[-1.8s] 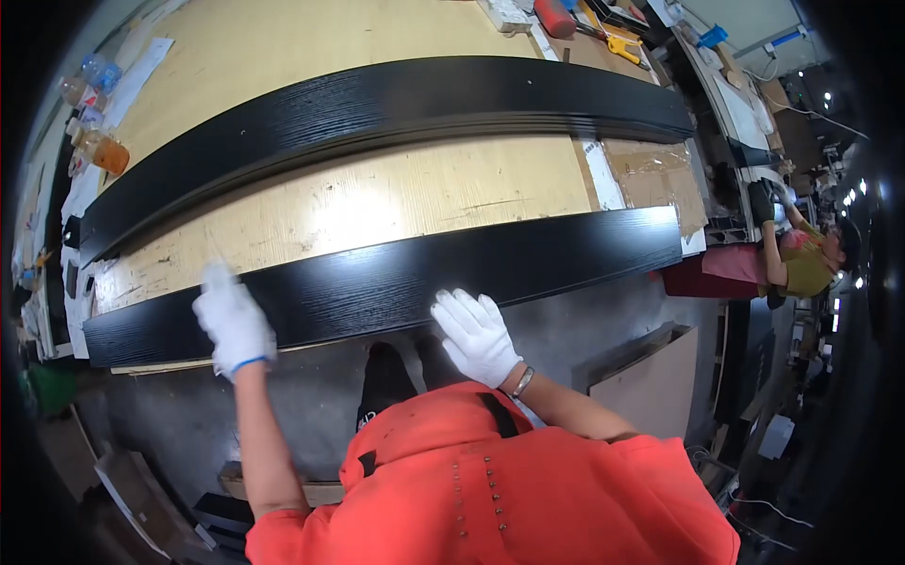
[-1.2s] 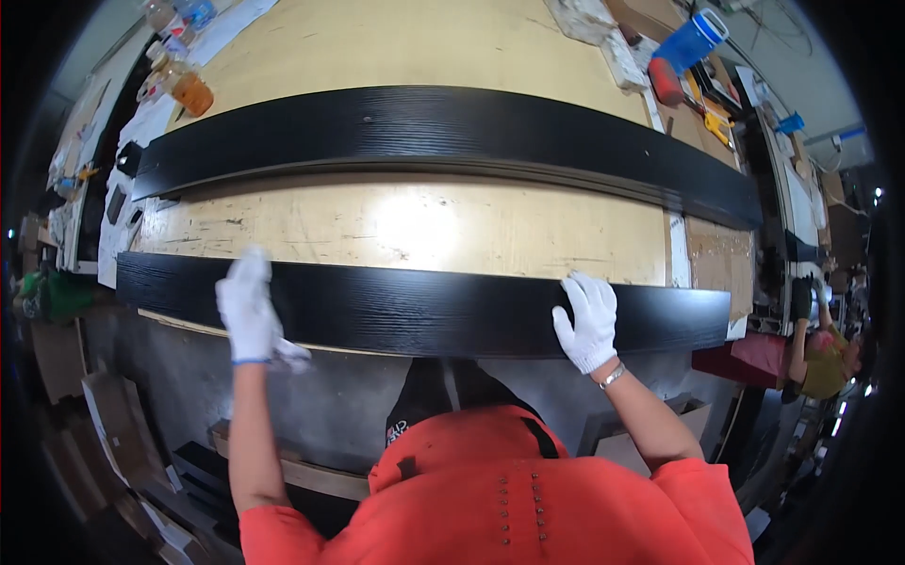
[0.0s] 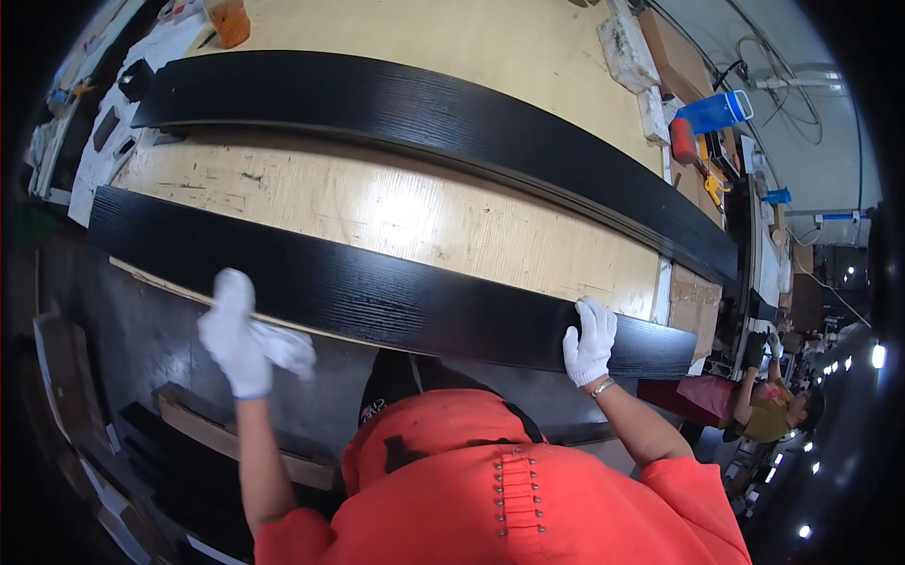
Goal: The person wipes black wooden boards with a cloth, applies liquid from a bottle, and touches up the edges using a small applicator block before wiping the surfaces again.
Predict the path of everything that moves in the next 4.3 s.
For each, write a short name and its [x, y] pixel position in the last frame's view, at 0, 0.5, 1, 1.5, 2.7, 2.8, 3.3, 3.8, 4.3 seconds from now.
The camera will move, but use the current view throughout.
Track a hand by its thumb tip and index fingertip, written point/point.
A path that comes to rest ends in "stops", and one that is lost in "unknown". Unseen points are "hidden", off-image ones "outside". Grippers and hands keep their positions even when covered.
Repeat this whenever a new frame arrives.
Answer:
stained white wiping cloth: [277, 343] [226, 322] [206, 290] [316, 350] [528, 339] [563, 345] [642, 383] [613, 362] [654, 368]
left hand: [243, 294]/[243, 282] [266, 325]/[263, 289] [225, 321]/[217, 279] [387, 316]/[347, 295] [416, 261]/[420, 253] [414, 261]/[418, 253] [406, 261]/[408, 253] [400, 254]/[401, 247] [403, 259]/[396, 247]
right hand: [571, 331]/[579, 304] [571, 328]/[579, 303] [566, 326]/[575, 301] [566, 326]/[576, 302] [461, 328]/[466, 316] [511, 323]/[512, 313] [617, 324]/[610, 323] [596, 317]/[593, 314] [654, 323]/[651, 322]

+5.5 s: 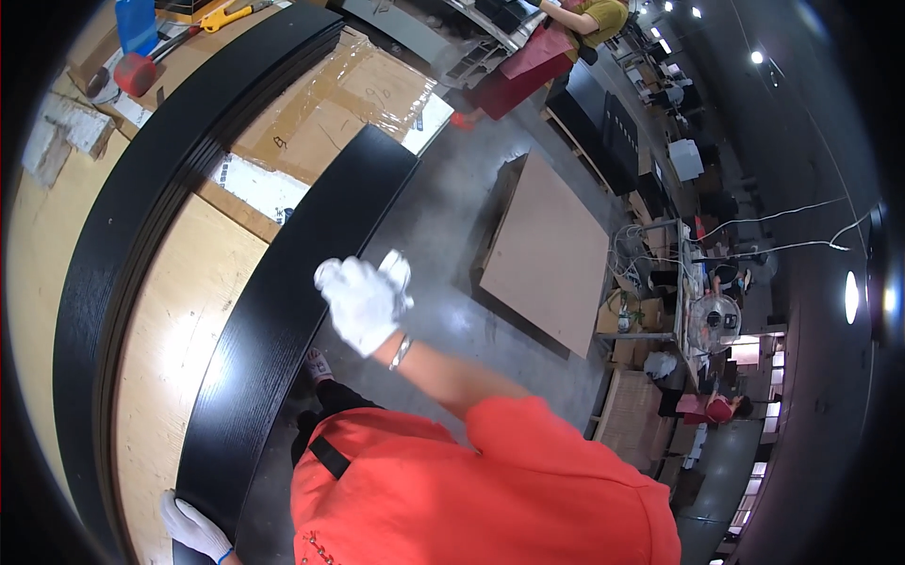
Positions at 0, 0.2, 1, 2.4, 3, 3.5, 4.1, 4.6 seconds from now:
stained white wiping cloth: [392, 280] [337, 293] [363, 335] [347, 349] [375, 296] [233, 416] [196, 554] outside
right hand: [330, 299]/[326, 297] [342, 308]/[332, 302] [337, 301]/[340, 302] [331, 298]/[329, 301] [342, 254]/[344, 255] [183, 376]/[174, 376] [159, 523]/[148, 510] unknown

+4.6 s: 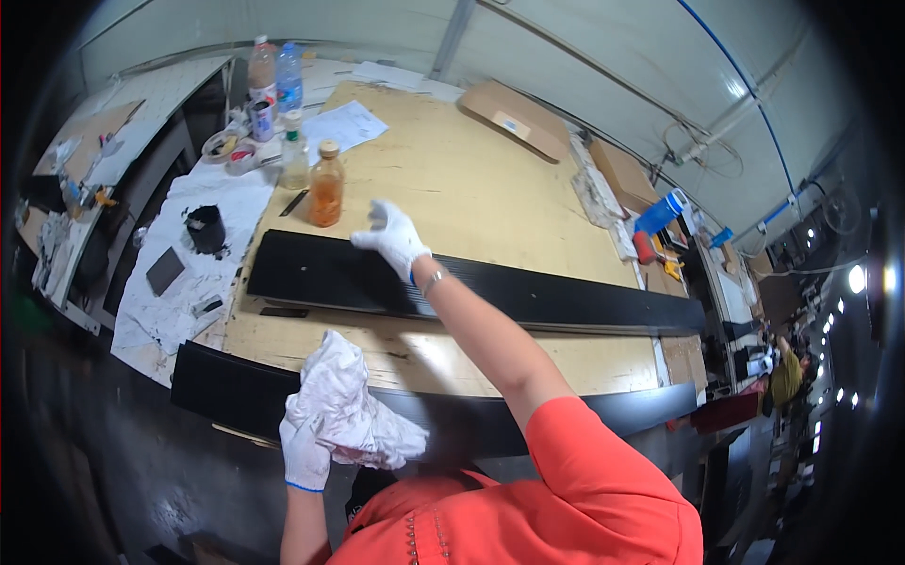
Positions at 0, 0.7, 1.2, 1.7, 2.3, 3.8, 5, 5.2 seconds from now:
stained white wiping cloth: [351, 405] [290, 406] [335, 396] [346, 400] [259, 424] [535, 400] [634, 384] [669, 370]
bottle of orange liquid: [325, 188] [337, 224] [400, 352] [419, 351] [390, 194] [384, 207] stops
left hand: [324, 417]/[317, 387] [264, 385]/[262, 361] [309, 368]/[320, 351] [324, 373]/[338, 356] [230, 391]/[239, 377] [563, 426]/[579, 408] [634, 406]/[644, 400] [671, 391]/[678, 386]
right hand: [350, 239]/[370, 207] [332, 255]/[335, 205] [410, 366]/[399, 335] [432, 361]/[422, 335] [374, 223]/[393, 179] [596, 442]/[611, 423] [607, 433]/[609, 422] [606, 438]/[606, 426]

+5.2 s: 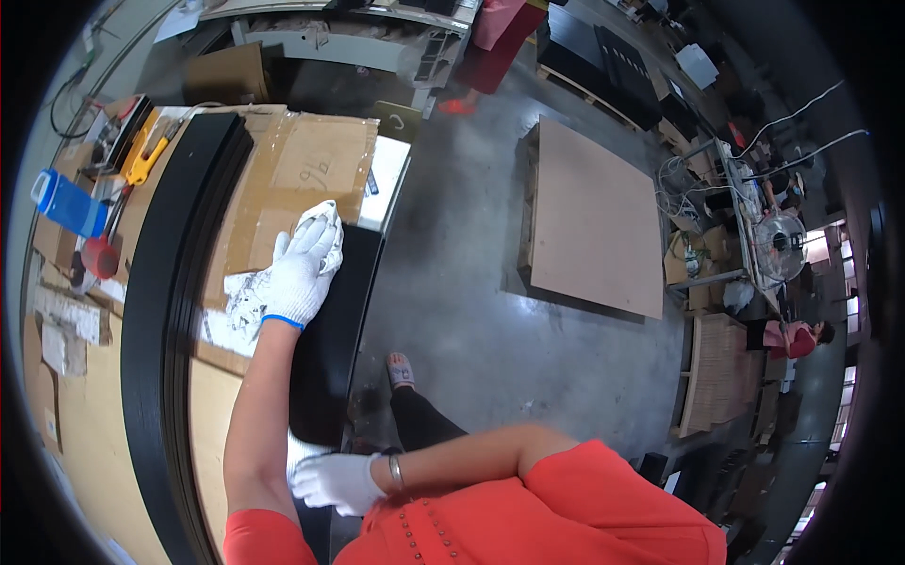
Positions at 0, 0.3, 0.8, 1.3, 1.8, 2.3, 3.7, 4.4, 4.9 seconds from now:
stained white wiping cloth: [283, 271] [284, 264] [299, 308] [317, 295] [328, 276] [292, 462] outside outside outside
left hand: [333, 270]/[336, 236] [325, 264]/[331, 230] [345, 317]/[356, 290] [371, 322]/[389, 287] [385, 309]/[393, 280] [352, 435]/[341, 407] outside outside outside
right hand: [341, 506]/[322, 499] [337, 512]/[317, 502] [326, 514]/[314, 505] [323, 510]/[312, 500] [338, 507]/[323, 503] [320, 341]/[309, 318] [295, 474]/[270, 466] [294, 467]/[267, 463] [292, 463]/[266, 456]

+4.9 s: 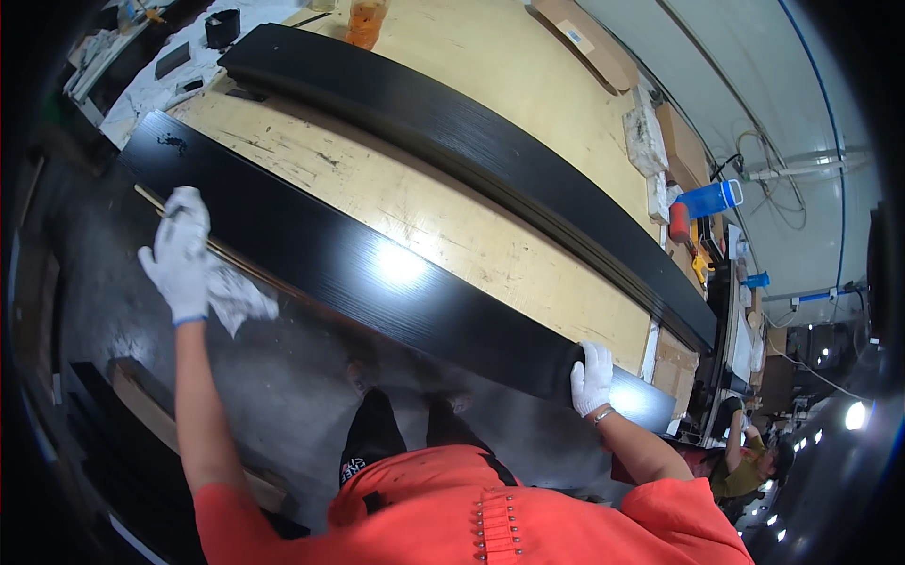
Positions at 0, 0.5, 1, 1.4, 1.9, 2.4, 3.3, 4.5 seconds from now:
stained white wiping cloth: [219, 275] [292, 302] [251, 192] [167, 216] [149, 225] [109, 165] [130, 193] [119, 194]
small applicator block: [190, 85] [190, 85] [190, 85] [190, 85] [188, 88] [212, 69] [190, 117] [188, 99]
left hand: [197, 249]/[191, 226] [271, 284]/[264, 253] [273, 201]/[272, 170] [220, 208]/[222, 191] [140, 219]/[148, 214] [103, 158]/[112, 149] [143, 193]/[142, 194] [117, 188]/[121, 187]
right hand: [576, 366]/[584, 344] [580, 366]/[586, 346] [497, 314]/[495, 306] [465, 291]/[459, 281] [194, 90]/[192, 88] [204, 74]/[208, 72] [187, 124]/[193, 118] [178, 113]/[182, 112]

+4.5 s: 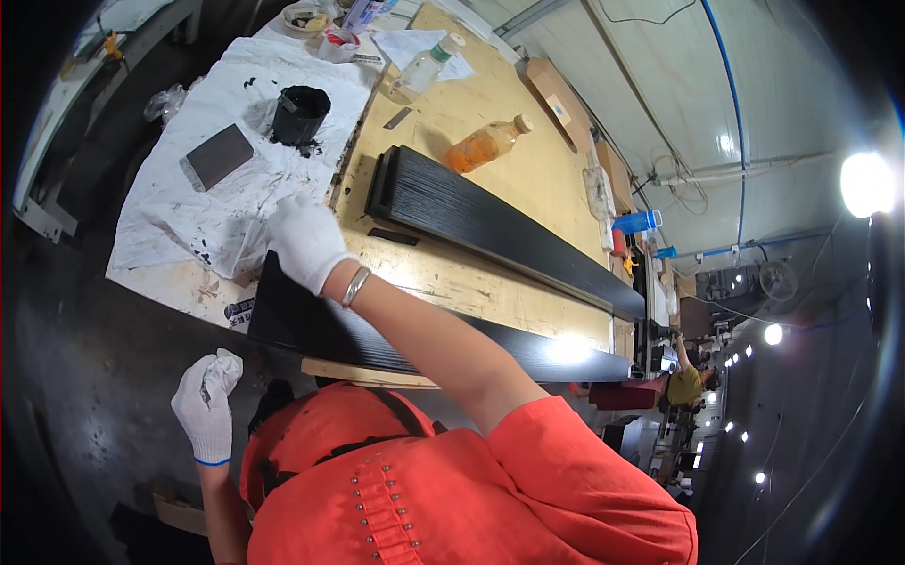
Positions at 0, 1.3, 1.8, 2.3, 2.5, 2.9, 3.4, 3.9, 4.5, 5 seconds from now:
stained white wiping cloth: [219, 374] [239, 370] [288, 376] [221, 296] [241, 311] [223, 387] [196, 380] [194, 370] [241, 355] [244, 357]
small applicator block: [274, 226] [260, 248] [329, 231] [322, 283] [327, 285] [318, 284] [245, 282] [317, 215] [274, 253] [333, 273]
left hand: [212, 370]/[210, 362] [300, 366]/[286, 317] [281, 369]/[274, 335] [255, 283]/[259, 275] [242, 295]/[245, 288] [204, 358]/[203, 353] [178, 358]/[176, 348] [191, 358]/[187, 343] [253, 347]/[247, 318] [254, 347]/[253, 325]
right hand: [272, 251]/[274, 248] [275, 280]/[270, 276] [317, 240]/[322, 234] [321, 296]/[330, 277] [322, 297]/[331, 280] [319, 298]/[326, 286] [257, 307]/[253, 303] [308, 226]/[309, 227] [267, 257]/[279, 260] [320, 270]/[323, 276]

